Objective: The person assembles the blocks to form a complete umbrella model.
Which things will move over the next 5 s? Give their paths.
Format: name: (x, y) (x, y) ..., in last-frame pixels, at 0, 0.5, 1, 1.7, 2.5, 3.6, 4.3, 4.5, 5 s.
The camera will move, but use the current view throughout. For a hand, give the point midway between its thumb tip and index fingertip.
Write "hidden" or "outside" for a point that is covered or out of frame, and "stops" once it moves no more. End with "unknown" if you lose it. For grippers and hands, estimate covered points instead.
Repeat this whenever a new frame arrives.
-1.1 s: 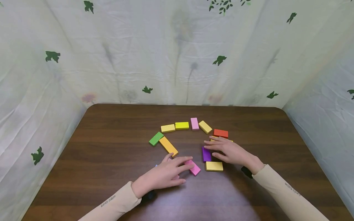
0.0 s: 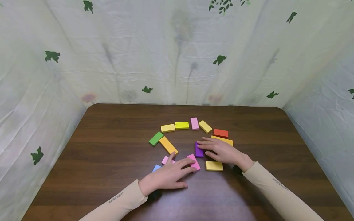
light pink block: (195, 123) (195, 123) (195, 123) (195, 123) (195, 123) (195, 123) (194, 126) (194, 128) (194, 132)
right hand: (196, 150) (197, 150) (196, 149) (193, 151) (193, 152) (196, 138) (192, 136) (192, 138) (192, 142)

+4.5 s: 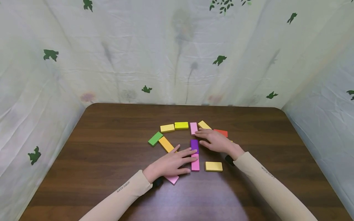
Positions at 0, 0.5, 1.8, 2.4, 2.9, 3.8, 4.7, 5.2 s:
pale yellow block: (204, 125) (204, 125) (204, 125) (204, 125) (204, 126) (210, 125) (218, 120) (220, 118)
red block: (222, 133) (222, 133) (222, 133) (222, 133) hidden hidden (225, 130) (231, 129)
right hand: (192, 138) (192, 143) (192, 145) (195, 141) (202, 136) (209, 132) (217, 128) (214, 130)

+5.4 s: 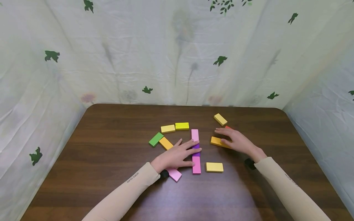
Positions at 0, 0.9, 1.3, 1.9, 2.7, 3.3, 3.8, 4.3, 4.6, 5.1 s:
long orange block: (220, 142) (220, 140) (217, 136) (211, 129) (206, 126) (204, 126) stops
right hand: (212, 136) (213, 141) (210, 136) (204, 129) (198, 126) stops

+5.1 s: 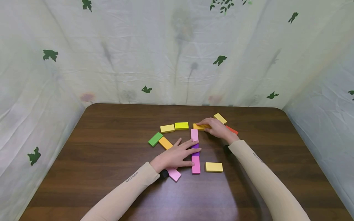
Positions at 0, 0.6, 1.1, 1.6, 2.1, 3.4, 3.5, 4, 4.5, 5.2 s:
long orange block: (165, 143) (165, 143) (165, 143) (165, 143) (165, 143) (165, 143) (165, 143) (172, 146) (173, 147) (178, 146)
bright yellow block: (181, 126) (181, 126) (181, 126) (182, 126) (182, 125) (172, 117) stops
pale yellow block: (167, 128) (167, 128) (167, 128) hidden hidden (163, 123) (162, 123) (158, 125) stops

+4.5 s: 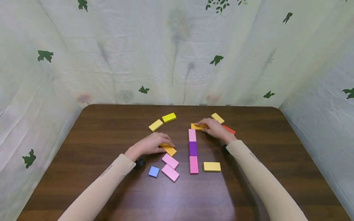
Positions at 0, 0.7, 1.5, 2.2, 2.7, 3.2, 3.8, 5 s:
long orange block: (168, 149) (173, 147) (179, 130) (180, 126) (183, 127) (184, 127) (184, 127) (179, 125)
left hand: (165, 149) (170, 147) (176, 131) (178, 125) (180, 126) (177, 129) (178, 130) (185, 132)

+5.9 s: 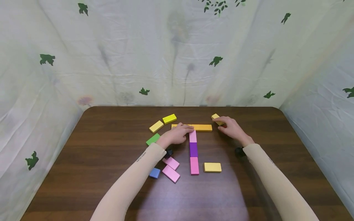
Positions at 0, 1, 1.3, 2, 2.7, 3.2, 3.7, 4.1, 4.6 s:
right hand: (210, 124) (213, 121) (212, 119) (210, 122) (209, 122) (211, 122) (217, 127) (220, 130) (220, 132)

